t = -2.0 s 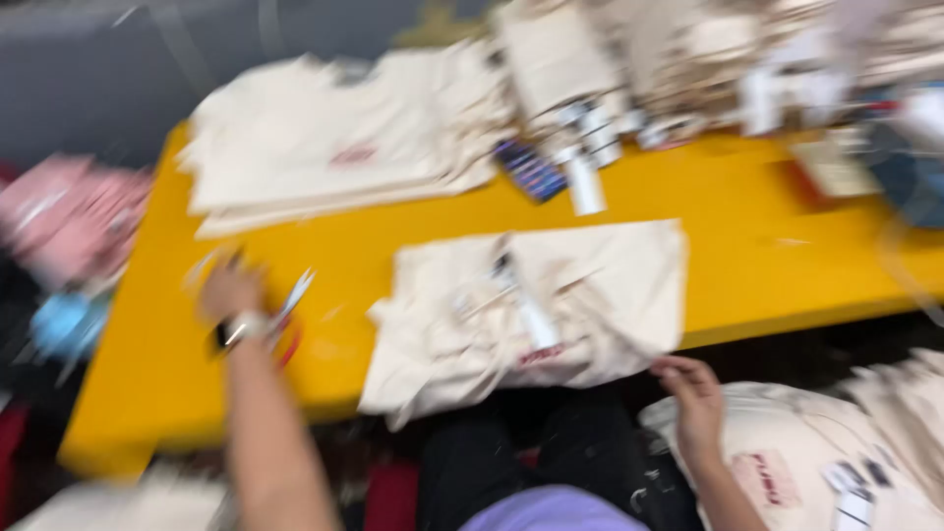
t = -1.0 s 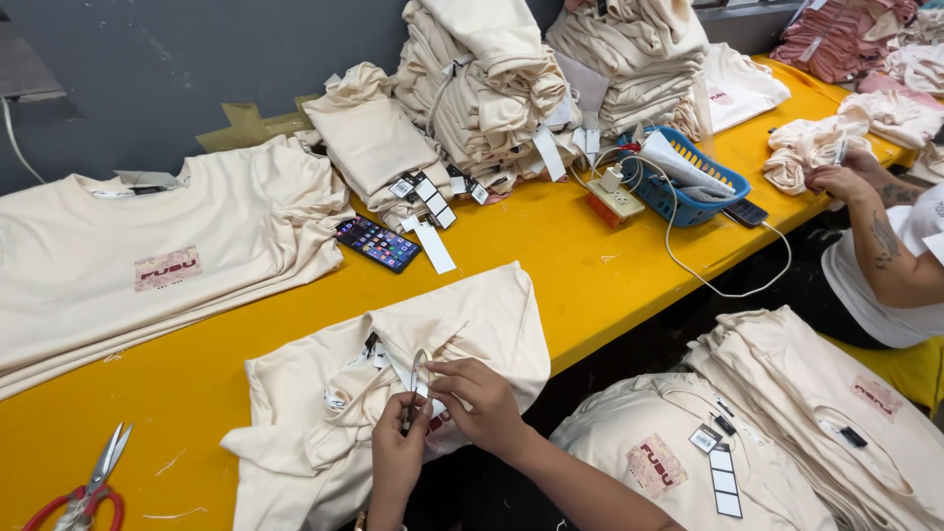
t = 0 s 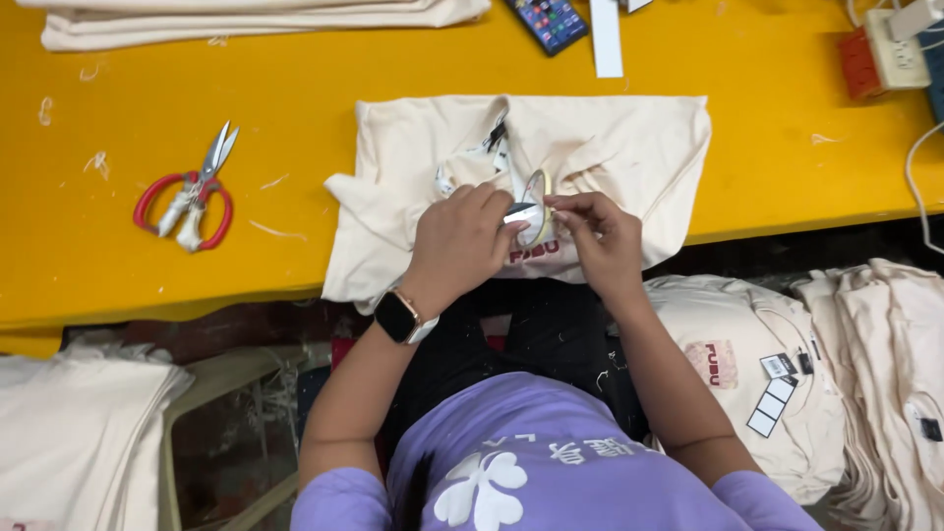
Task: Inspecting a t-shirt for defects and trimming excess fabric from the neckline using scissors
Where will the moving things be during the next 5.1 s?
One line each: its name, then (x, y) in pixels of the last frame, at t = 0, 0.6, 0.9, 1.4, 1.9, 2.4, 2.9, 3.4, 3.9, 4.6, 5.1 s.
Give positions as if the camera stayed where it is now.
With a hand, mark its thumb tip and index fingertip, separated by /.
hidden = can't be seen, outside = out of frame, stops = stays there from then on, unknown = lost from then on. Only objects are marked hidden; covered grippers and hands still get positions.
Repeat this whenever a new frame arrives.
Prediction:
cream FUBU t-shirt: (524, 177) (524, 177) (524, 177) (524, 177) (524, 177) (532, 180) (534, 181) (536, 176) (542, 184) (550, 197) (498, 168)
thin tape roll: (537, 207) (542, 200) (436, 136) (310, 164) stops
black thread snips: (518, 212) (543, 232) (421, 173) (584, 269) (514, 236) (531, 205) (552, 195) (538, 197) (257, 174) (247, 216) (247, 216)
left hand: (521, 229)/(506, 207) (551, 256)/(539, 224) (433, 190)/(426, 162) (601, 283)/(602, 278) (540, 234)/(537, 231) (560, 207)/(555, 201) (578, 196)/(574, 193) (582, 194)/(552, 196) (265, 185)/(244, 176) (343, 165)/(352, 154) (241, 73)/(201, 53)
right hand: (555, 211)/(555, 207) (573, 215)/(573, 209) (660, 260)/(655, 233) (607, 306)/(611, 242) (582, 227)/(585, 198) (580, 182)/(593, 153) (579, 200)/(600, 170) (588, 202)/(601, 174) (702, 198)/(705, 177) (476, 151)/(462, 123) (490, 60)/outside

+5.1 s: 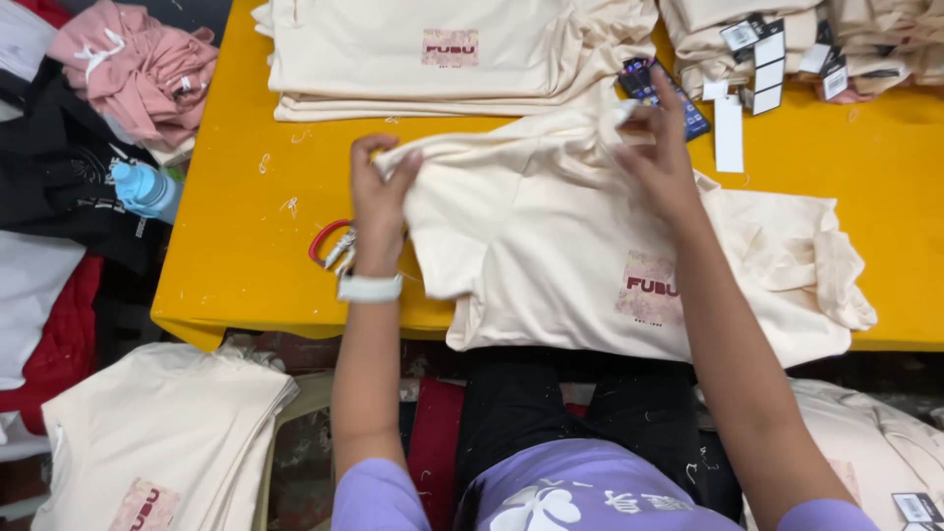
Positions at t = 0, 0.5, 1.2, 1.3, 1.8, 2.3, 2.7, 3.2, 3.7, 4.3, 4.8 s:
cream FUBU t-shirt: (619, 251) (632, 259) (659, 274) (659, 275) (662, 270) (670, 278) (667, 284) (680, 272) (678, 271) (673, 275) (681, 289)
left hand: (411, 151)/(385, 134) (405, 168)/(420, 154) (614, 239)/(622, 214) (617, 231)/(625, 209) (609, 228)/(622, 219) (654, 347)/(638, 281) (517, 336)/(510, 335) (530, 325)/(533, 281) (529, 332)/(532, 283) (550, 348)/(529, 292) (586, 379)/(594, 339)
right hand: (617, 153)/(662, 76) (513, 251)/(543, 171) (619, 346)/(606, 323) (623, 344)/(610, 335) (624, 349)/(621, 349) (643, 320)/(642, 319) (664, 321)/(681, 318) (751, 317)/(734, 302) (759, 326)/(733, 305) (752, 328)/(704, 294) (827, 336)/(728, 273)

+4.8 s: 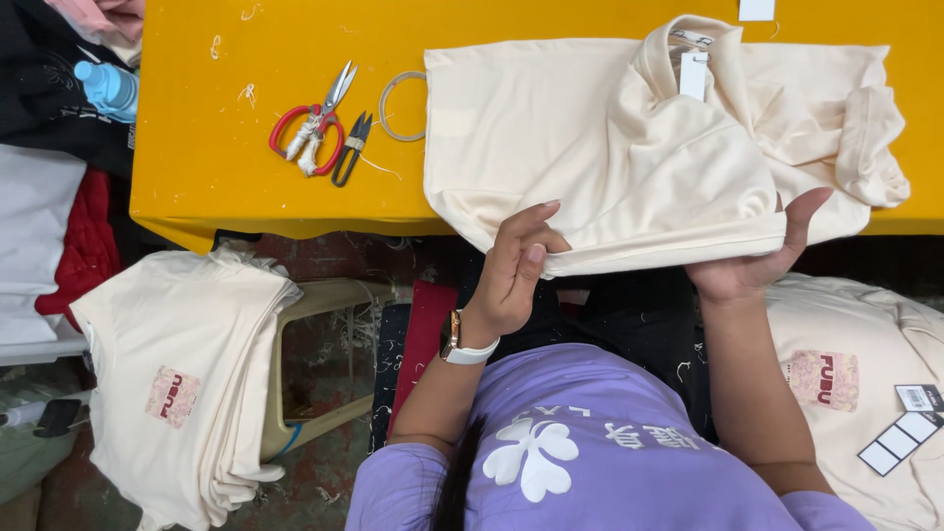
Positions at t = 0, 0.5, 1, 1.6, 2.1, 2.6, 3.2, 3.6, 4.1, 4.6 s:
thin tape roll: (410, 106) (410, 106) (410, 106) (410, 106) (410, 106) (405, 101) (504, 122) (514, 154) (513, 173) (513, 178)
black thread snips: (352, 148) (352, 148) (352, 148) (352, 148) (352, 148) (360, 108) (461, 176) (491, 194) (480, 176) (496, 175)
left hand: (538, 248)/(551, 206) (553, 239)/(541, 199) (609, 213)/(615, 161) (592, 233)/(583, 171) (523, 181)/(521, 146) (376, 118)/(352, 96) (495, 166)/(487, 159) (523, 190)/(515, 183) (496, 185)/(476, 174) (510, 184)/(492, 176)
right hand: (825, 195)/(723, 132) (817, 202)/(722, 140) (725, 112)/(767, 78) (616, 175)/(629, 178) (628, 148)/(648, 144) (637, 174)/(641, 169) (543, 161)/(540, 143) (522, 144)/(525, 149) (518, 149)/(521, 149) (521, 153)/(522, 154)

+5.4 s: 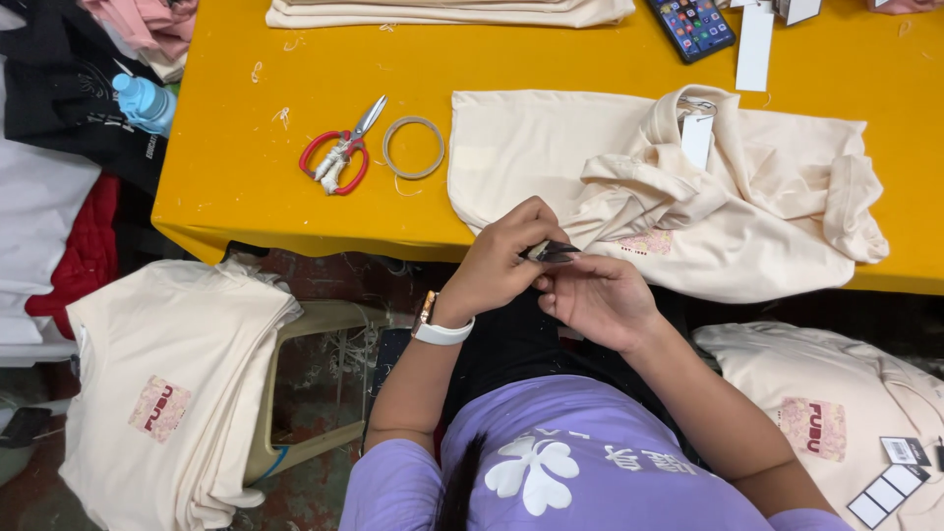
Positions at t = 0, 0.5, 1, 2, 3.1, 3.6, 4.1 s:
cream FUBU t-shirt: (667, 189) (668, 190) (671, 191) (669, 189) (669, 185) (732, 297) (711, 154)
black thread snips: (546, 252) (582, 157) (609, 189) (451, 155) (482, 172) stops
left hand: (550, 259)/(571, 248) (602, 179)/(598, 135) (594, 202)/(613, 184) (451, 164)/(442, 145) (575, 204)/(550, 231) (295, 255)/(240, 236) (463, 79)/(387, 6)
right hand: (573, 260)/(553, 251) (628, 227)/(634, 182) (616, 210)/(631, 181) (636, 195)/(625, 172) (853, 271)/(864, 271) unknown

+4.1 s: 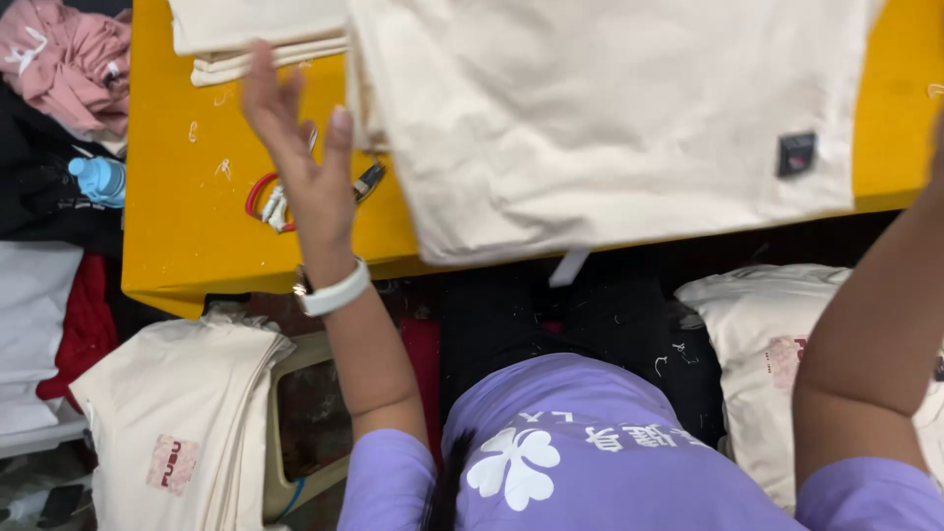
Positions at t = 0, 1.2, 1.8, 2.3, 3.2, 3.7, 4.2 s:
cream FUBU t-shirt: (612, 125) (591, 123) (602, 109) (597, 116) (581, 121) (568, 144) (572, 139)
black thread snips: (366, 183) (352, 192) (499, 176) (523, 189) (346, 216) stops
left hand: (344, 109)/(255, 58) (368, 201)/(340, 192) (509, 184)/(500, 182) (524, 198)/(522, 181) (425, 201)/(410, 190) (376, 246)/(376, 244) (325, 215)/(322, 192)
right hand: (840, 100)/(895, 58) (547, 174)/(543, 170) (538, 180)/(542, 176) (544, 168)/(543, 168) (631, 198)/(666, 154) (782, 220)/(774, 217) (861, 221)/(850, 208)

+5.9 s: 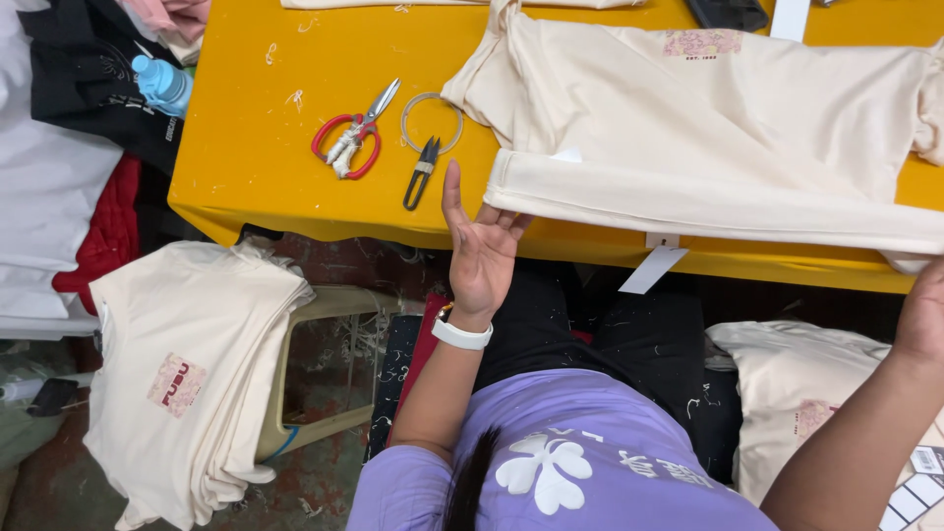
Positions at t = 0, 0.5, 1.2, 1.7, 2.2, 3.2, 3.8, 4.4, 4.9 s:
cream FUBU t-shirt: (701, 136) (704, 161) (699, 158) (687, 168) (728, 131) (699, 139) (695, 137) (692, 138) (689, 142)
red-handled scissors: (354, 134) (354, 134) (354, 134) (354, 134) (354, 134) (623, 235) (669, 267) (635, 243) (648, 233)
left hand: (457, 229)/(448, 169) (454, 238)/(490, 203) (489, 213)/(473, 194) (494, 227)/(483, 207) (409, 84)/(404, 48) (652, 267)/(638, 237) (686, 276)/(670, 264) (674, 263)/(655, 246) (675, 269)/(661, 240)

